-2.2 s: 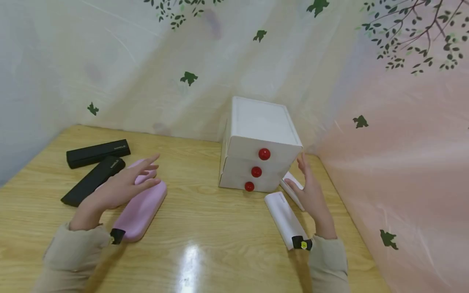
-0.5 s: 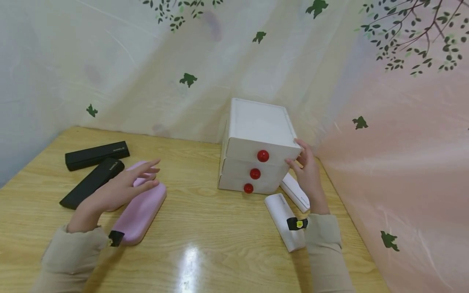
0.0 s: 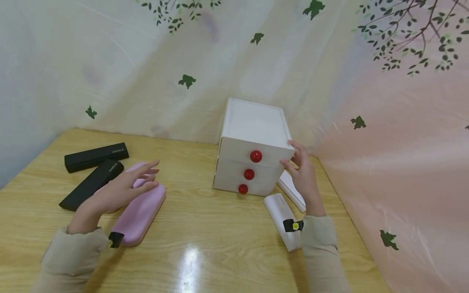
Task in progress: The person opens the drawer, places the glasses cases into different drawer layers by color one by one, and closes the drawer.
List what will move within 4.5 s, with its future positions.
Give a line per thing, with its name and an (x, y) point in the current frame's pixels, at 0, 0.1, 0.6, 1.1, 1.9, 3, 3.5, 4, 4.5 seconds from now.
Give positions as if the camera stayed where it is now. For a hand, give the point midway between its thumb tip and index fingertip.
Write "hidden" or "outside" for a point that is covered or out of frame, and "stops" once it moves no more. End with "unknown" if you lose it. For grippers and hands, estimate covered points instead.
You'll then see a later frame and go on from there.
white three-drawer cabinet: (253, 146) (252, 147) (252, 147) (253, 147) (246, 148) (214, 153) stops
white drawer with red knob: (256, 154) (255, 154) (255, 154) (256, 155) (249, 156) (215, 164) stops
right hand: (285, 151) (285, 151) (285, 152) (286, 148) (278, 149) (248, 155) (249, 149) stops

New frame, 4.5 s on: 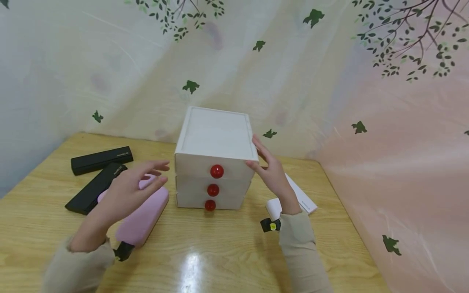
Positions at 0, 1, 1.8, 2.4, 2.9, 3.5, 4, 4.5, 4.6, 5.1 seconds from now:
white drawer with red knob: (216, 168) (216, 168) (217, 167) (216, 167) (216, 172) (217, 175) (217, 180) (217, 180) (216, 179) (214, 177)
left hand: (171, 171) (217, 180) (221, 173) (220, 173) (220, 179) (221, 186) (221, 194) (221, 194) (220, 193) (219, 190)

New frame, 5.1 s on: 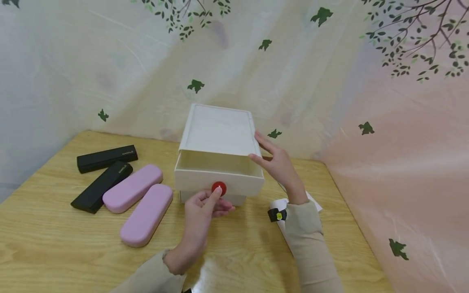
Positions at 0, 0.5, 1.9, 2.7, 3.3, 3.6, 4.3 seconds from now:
white drawer with red knob: (218, 177) (218, 177) (218, 183) (217, 187) stops
left hand: (223, 191) (224, 190) (223, 207) (220, 219) (219, 222) (214, 223) (192, 235)

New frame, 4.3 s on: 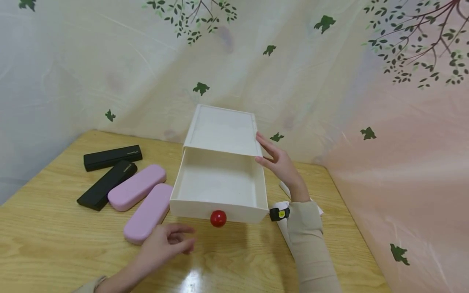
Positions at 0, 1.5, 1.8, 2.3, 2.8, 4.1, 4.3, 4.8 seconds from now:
pink glasses case: (149, 212) (150, 211) (150, 211) (147, 205) (139, 183) (183, 161) (194, 161) (214, 167)
left hand: (196, 235) (164, 211) (162, 209) (155, 204) (143, 185) (192, 161) (202, 163) (221, 169)

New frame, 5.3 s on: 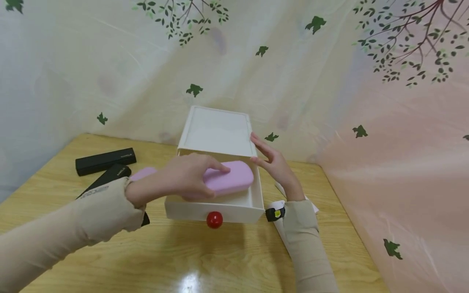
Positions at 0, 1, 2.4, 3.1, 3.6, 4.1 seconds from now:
pink glasses case: (216, 181) (217, 172) stops
pink glasses case: (138, 177) (138, 177) (138, 177) (138, 177) (138, 177) (131, 193)
left hand: (222, 181) (223, 173) (217, 168) (171, 148) (145, 167) (142, 180)

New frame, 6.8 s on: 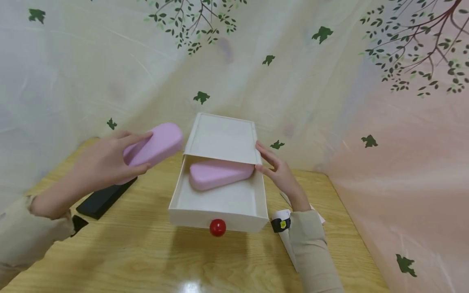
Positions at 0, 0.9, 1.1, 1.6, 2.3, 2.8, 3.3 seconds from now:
pink glasses case: (146, 153) (194, 167) (212, 176) (222, 183) (222, 194) stops
left hand: (151, 151) (201, 166) (216, 175) (231, 183) (230, 194) stops

